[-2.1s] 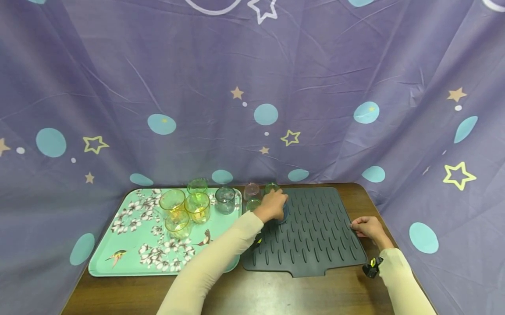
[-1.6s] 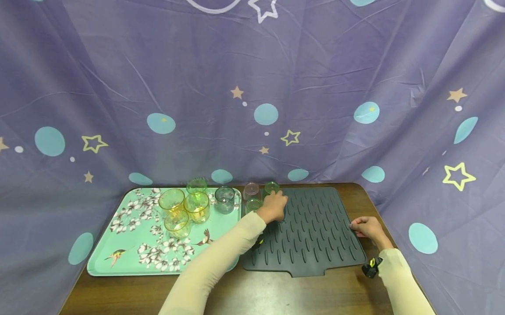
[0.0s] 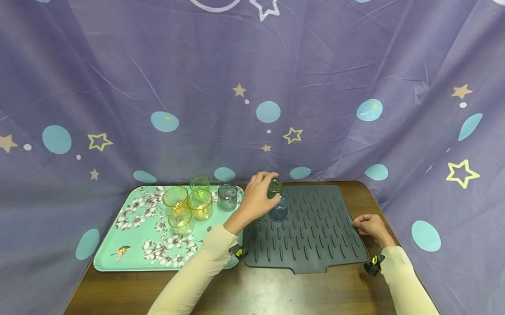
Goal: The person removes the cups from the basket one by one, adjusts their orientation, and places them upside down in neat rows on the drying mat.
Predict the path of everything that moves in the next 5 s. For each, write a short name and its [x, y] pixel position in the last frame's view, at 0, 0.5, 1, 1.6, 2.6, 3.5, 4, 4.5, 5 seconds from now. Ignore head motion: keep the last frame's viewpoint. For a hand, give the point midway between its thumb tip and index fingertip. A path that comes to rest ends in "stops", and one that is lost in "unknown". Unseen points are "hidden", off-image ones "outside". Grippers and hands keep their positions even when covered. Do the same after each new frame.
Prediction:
small amber glass cup: [181, 222] [181, 222] [181, 222] [181, 222] [181, 223] [182, 225] [178, 221] [186, 203] [225, 184]
left hand: [273, 184] [213, 180] [178, 201] [169, 216] [174, 222] [176, 222] [170, 218] [177, 202] [213, 183]

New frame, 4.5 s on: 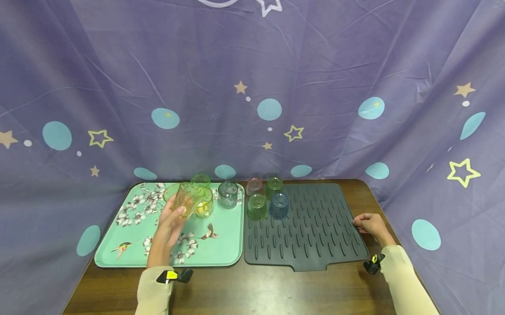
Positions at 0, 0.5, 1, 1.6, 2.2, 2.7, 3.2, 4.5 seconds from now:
small amber glass cup: [186, 200] [226, 182] [265, 167] [295, 174] [301, 187] [300, 191] hidden hidden
left hand: [178, 199] [214, 180] [257, 165] [289, 174] [299, 187] [299, 189] [300, 183] [298, 187]

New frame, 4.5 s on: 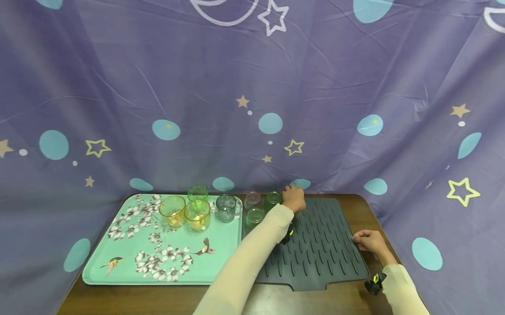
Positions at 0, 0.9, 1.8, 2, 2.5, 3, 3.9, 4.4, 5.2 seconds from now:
large yellow glass cup: [198, 215] [198, 215] [198, 215] [198, 215] [198, 216] [201, 215] [204, 226] [207, 216] [216, 191]
left hand: [297, 200] [245, 173] [187, 217] [187, 221] [189, 220] [194, 217] [198, 219] [194, 212] [206, 185]

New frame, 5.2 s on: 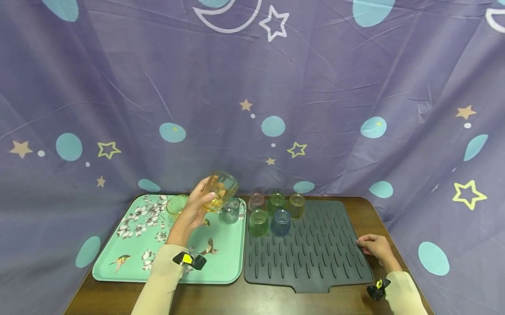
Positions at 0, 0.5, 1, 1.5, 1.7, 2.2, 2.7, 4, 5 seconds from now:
large yellow glass cup: [219, 192] [239, 184] [280, 189] [301, 205] [306, 210] [305, 219] [307, 223] hidden [303, 224]
left hand: [210, 186] [236, 181] [278, 189] [298, 205] [302, 210] [303, 219] [308, 222] [309, 223] [246, 185]

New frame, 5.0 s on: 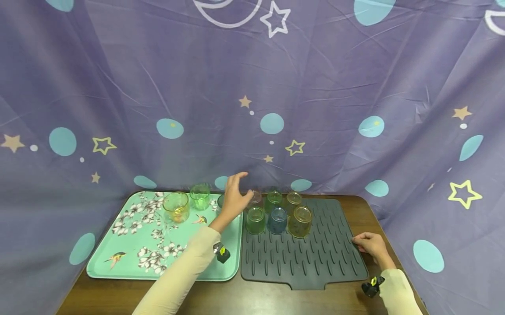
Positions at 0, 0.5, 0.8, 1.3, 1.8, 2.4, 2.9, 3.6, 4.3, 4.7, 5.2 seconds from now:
dark gray glass cup: [224, 206] [224, 206] [224, 206] [224, 206] [227, 206] [226, 208] [229, 204] [232, 192] [249, 199] [260, 218] [262, 227]
left hand: [245, 183] [221, 192] [218, 197] [219, 201] [221, 203] [221, 206] [220, 200] [223, 188] [248, 199] [256, 219] [255, 229]

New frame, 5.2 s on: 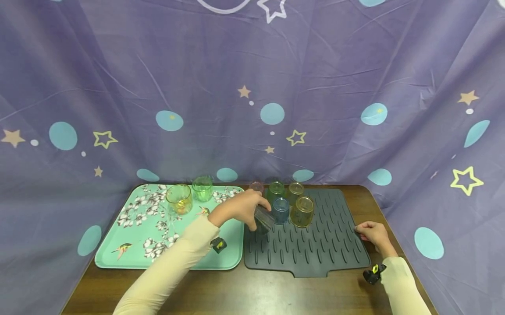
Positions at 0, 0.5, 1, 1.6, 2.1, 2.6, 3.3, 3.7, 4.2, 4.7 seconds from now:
dark gray glass cup: [264, 218] [263, 225] [263, 231] [262, 235] [261, 237] [261, 237] [260, 232] stops
left hand: [257, 220] [258, 226] [257, 231] [256, 235] [257, 235] [260, 233] [270, 216] [224, 180] [169, 189] [169, 195]

